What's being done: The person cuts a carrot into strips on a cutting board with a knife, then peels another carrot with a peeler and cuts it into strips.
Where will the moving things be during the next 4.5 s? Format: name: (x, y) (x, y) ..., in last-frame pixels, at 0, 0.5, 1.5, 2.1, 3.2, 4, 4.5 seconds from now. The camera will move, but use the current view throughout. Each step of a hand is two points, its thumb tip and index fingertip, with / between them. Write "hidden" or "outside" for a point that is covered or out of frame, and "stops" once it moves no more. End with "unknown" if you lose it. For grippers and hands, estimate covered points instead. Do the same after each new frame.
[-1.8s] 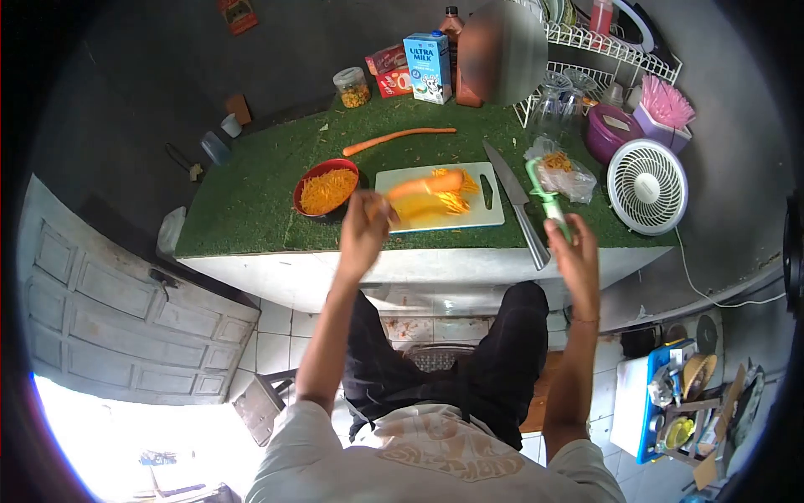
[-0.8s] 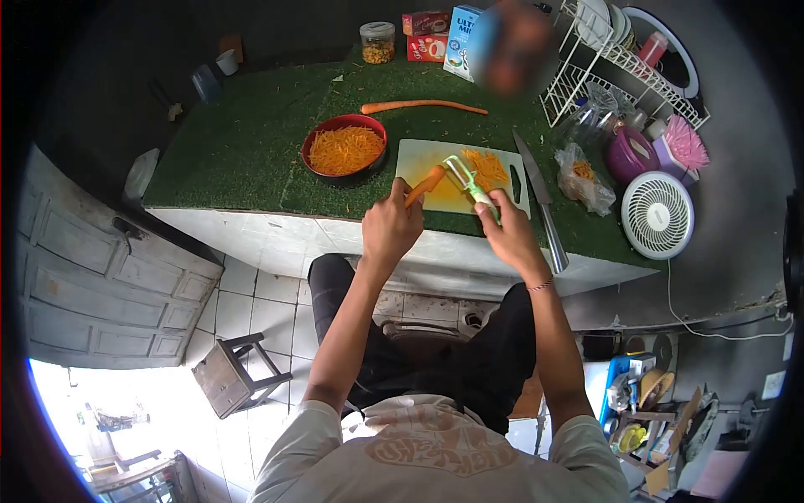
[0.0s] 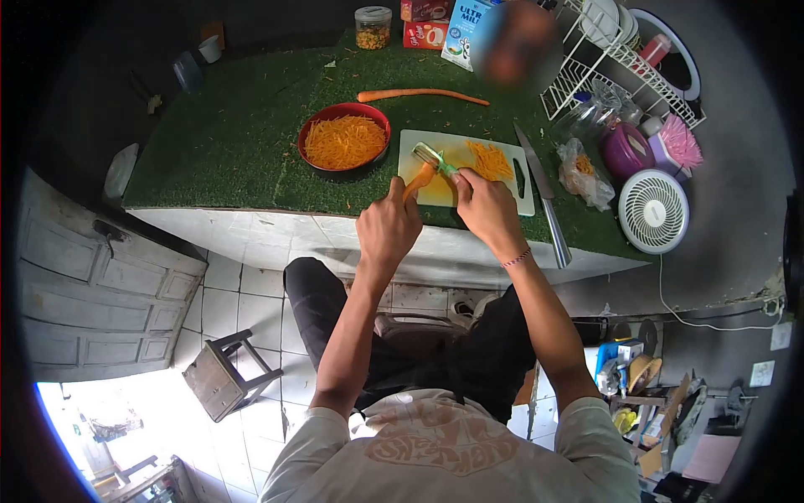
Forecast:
peeled carrot with thick end: (407, 192) (399, 198) (402, 197) (399, 177) (372, 185) stops
green vegetable peeler: (443, 166) (452, 151) (458, 162) (498, 147) (565, 203) stops
left hand: (409, 195)/(399, 196) (401, 198)/(392, 204) (401, 201)/(391, 211) (408, 182)/(390, 181) (503, 132)/(498, 143) (509, 143)/(497, 148) (510, 152)/(502, 149)
right hand: (456, 178)/(459, 185) (461, 162)/(463, 169) (468, 172)/(470, 176) (506, 167)/(507, 163) (494, 158)/(500, 147) (558, 223)/(559, 207) (542, 220)/(540, 207)

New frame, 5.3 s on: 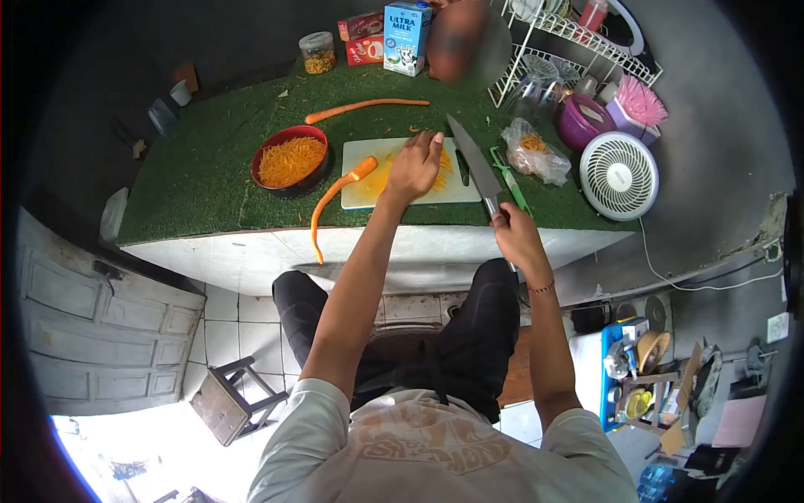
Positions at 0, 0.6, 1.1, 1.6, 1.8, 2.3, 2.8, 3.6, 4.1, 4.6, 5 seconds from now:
large steel kitchen knife: (487, 187) (450, 200) (442, 190) (315, 172) (305, 173) (312, 162) (313, 156) (328, 149) (474, 193) stops
bunch of thin carrot strips: (443, 169) hidden hidden hidden hidden (294, 144) hidden hidden hidden hidden hidden
left hand: (439, 136)/(434, 143) (457, 149)/(448, 138) (446, 141)/(447, 130) (306, 122)/(307, 114) (290, 130)/(292, 125) (277, 142)/(274, 130) (281, 151)/(274, 138) (283, 169)/(278, 148) (393, 149)/(395, 143) (410, 168)/(409, 146) (386, 157)/(390, 149)
right hand: (493, 216)/(495, 216) (446, 230)/(455, 229) (441, 218)/(445, 222) (325, 199)/(334, 198) (324, 208)/(332, 203) (348, 202)/(348, 186) (352, 203)/(354, 188) (351, 202)/(358, 188) (473, 231)/(479, 222) (470, 236)/(475, 231) (468, 237)/(475, 232)

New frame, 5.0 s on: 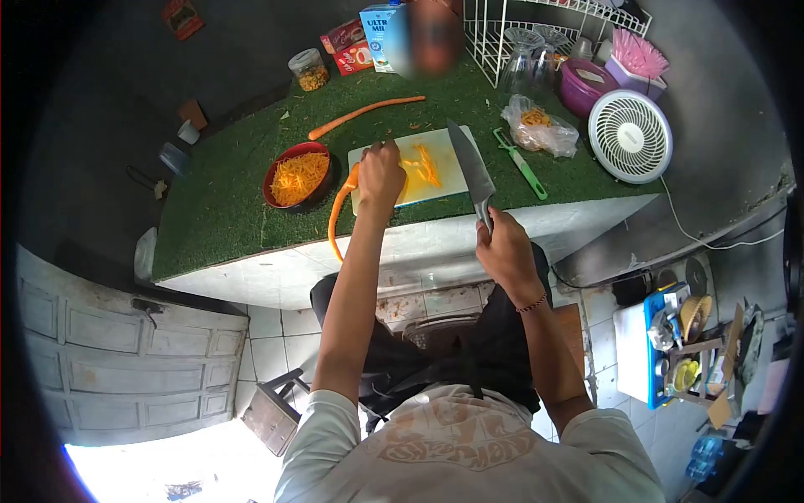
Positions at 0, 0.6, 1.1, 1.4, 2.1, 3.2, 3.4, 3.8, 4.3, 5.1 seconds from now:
large steel kitchen knife: (477, 182) (479, 181) (454, 193) (439, 201) (328, 185) (316, 168) (337, 164) (454, 145) (468, 160) (431, 224)
left hand: (390, 158)/(393, 150) (402, 134)/(403, 139) (441, 134)/(430, 132) (440, 142)/(422, 125) (308, 124)/(299, 119) (296, 151)/(287, 137) (293, 157)/(285, 147) (323, 150)/(322, 141) (382, 177)/(384, 164) (442, 163)/(419, 147)
right hand: (481, 225)/(488, 219) (485, 222)/(492, 209) (453, 233)/(462, 218) (435, 231)/(440, 226) (338, 223)/(341, 202) (334, 212)/(343, 193) (360, 212)/(366, 197) (490, 177)/(487, 161) (511, 187)/(502, 169) (430, 254)/(433, 238)

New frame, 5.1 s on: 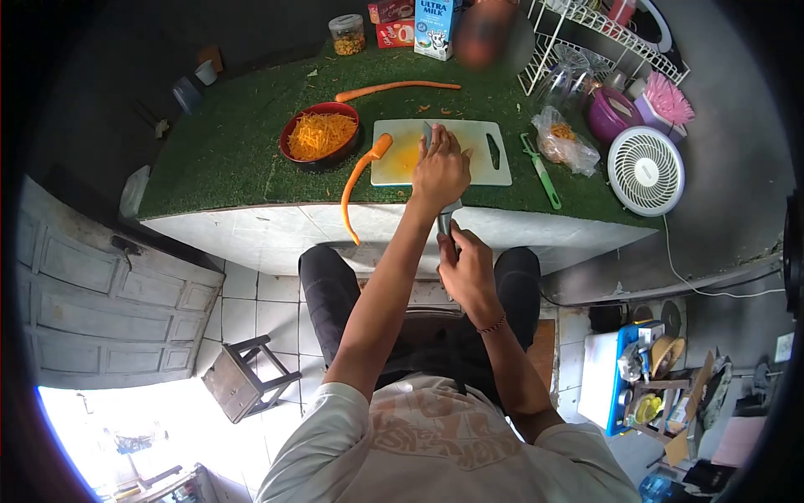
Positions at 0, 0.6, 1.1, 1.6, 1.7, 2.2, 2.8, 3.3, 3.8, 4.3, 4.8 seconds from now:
large steel kitchen knife: (448, 209) (361, 144) (425, 129) (468, 158) (464, 163) (469, 176) (441, 208) (374, 161) (384, 136) (436, 149) (456, 178)
left hand: (469, 153)/(448, 132) (346, 97)/(340, 92) (351, 122)/(353, 114) (431, 167)/(424, 146) (430, 161)/(423, 142) (420, 151)/(412, 136) (444, 158)/(434, 128) (366, 101)/(355, 79) (299, 126)/(309, 96) (319, 118)/(320, 105) (430, 169)/(412, 149)
right hand: (443, 238)/(447, 223) (370, 184)/(375, 165) (451, 174)/(450, 154) (491, 195)/(491, 181) (490, 202)/(490, 187) (483, 216)/(485, 201) (438, 228)/(440, 227) (378, 184)/(380, 176) (400, 184)/(406, 161) (446, 190)/(449, 177) (463, 217)/(470, 207)

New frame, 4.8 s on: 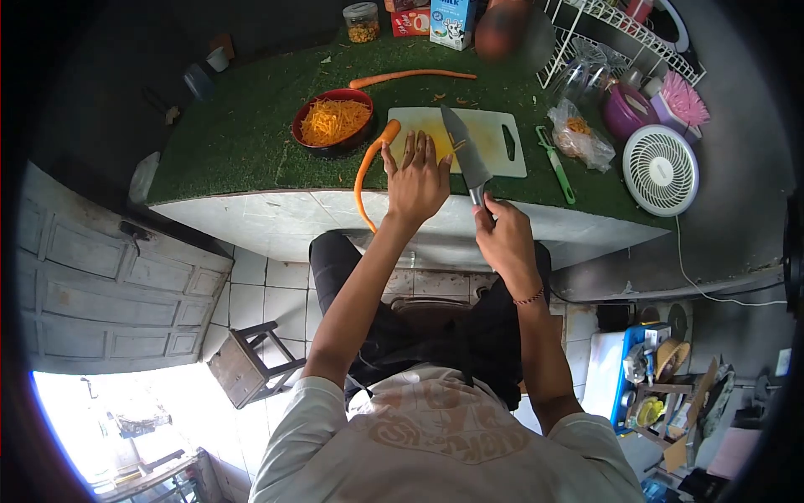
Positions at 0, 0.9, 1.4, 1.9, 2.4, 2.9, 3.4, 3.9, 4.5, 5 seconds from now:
large steel kitchen knife: (471, 167) (399, 127) (371, 119) (380, 120) (466, 168) (454, 174) (475, 179) (468, 176) (447, 182) (364, 143)
left hand: (445, 158)/(426, 137) (376, 110)/(365, 95) (354, 123)/(347, 97) (332, 122)/(325, 113) (432, 149)/(423, 131) (445, 150)/(425, 129) (418, 146)/(415, 134) (423, 144)/(422, 132) (426, 146)/(424, 125) (349, 108)/(344, 93)
right hand: (477, 207)/(484, 198) (414, 176)/(417, 156) (384, 166)/(386, 145) (395, 164)/(397, 146) (472, 212)/(477, 198) (452, 220)/(457, 209) (479, 221)/(485, 212) (497, 201)/(475, 203) (472, 212)/(447, 213) (379, 160)/(371, 184)

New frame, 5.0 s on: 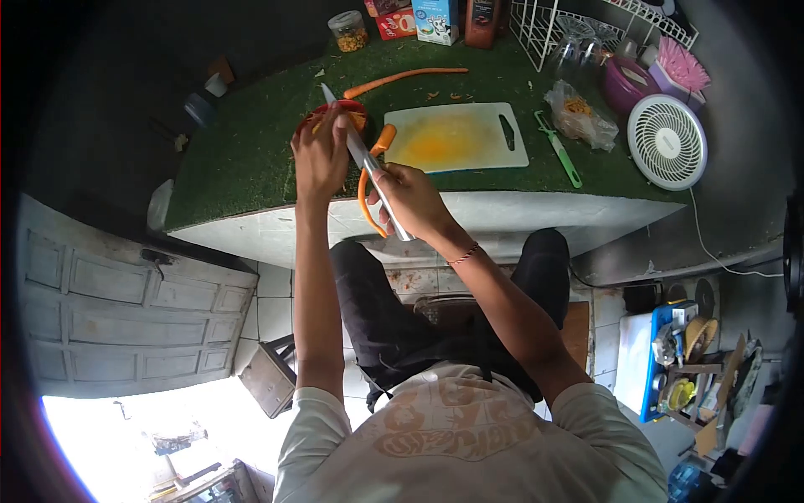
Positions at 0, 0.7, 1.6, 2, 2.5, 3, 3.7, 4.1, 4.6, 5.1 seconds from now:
peeled carrot with thick end: (364, 175) (364, 175) (364, 175) (364, 171) (409, 167) stops
green vegetable peeler: (559, 148) (559, 148) (559, 148) (556, 144) (542, 129) (451, 144) (460, 142) (446, 147) (441, 141) (450, 149)
large steel kitchen knife: (359, 152) (458, 163) (536, 147) stops
left hand: (341, 120)/(335, 106) (463, 162)/(463, 139) (439, 128)/(440, 123) (371, 169)/(361, 164) (413, 167)/(402, 167) (407, 167)/(396, 169) (396, 166)/(391, 173) (400, 161)/(394, 174) (396, 167)/(389, 179) (403, 165)/(393, 177)
right hand: (374, 168)/(370, 192) (470, 210)/(476, 190) (532, 186)/(542, 167) (565, 158)/(574, 147) (561, 146)/(563, 151) (472, 161)/(480, 161) (474, 163)/(481, 166) (464, 167)/(470, 167) (458, 164)/(463, 164) (465, 170)/(471, 170)

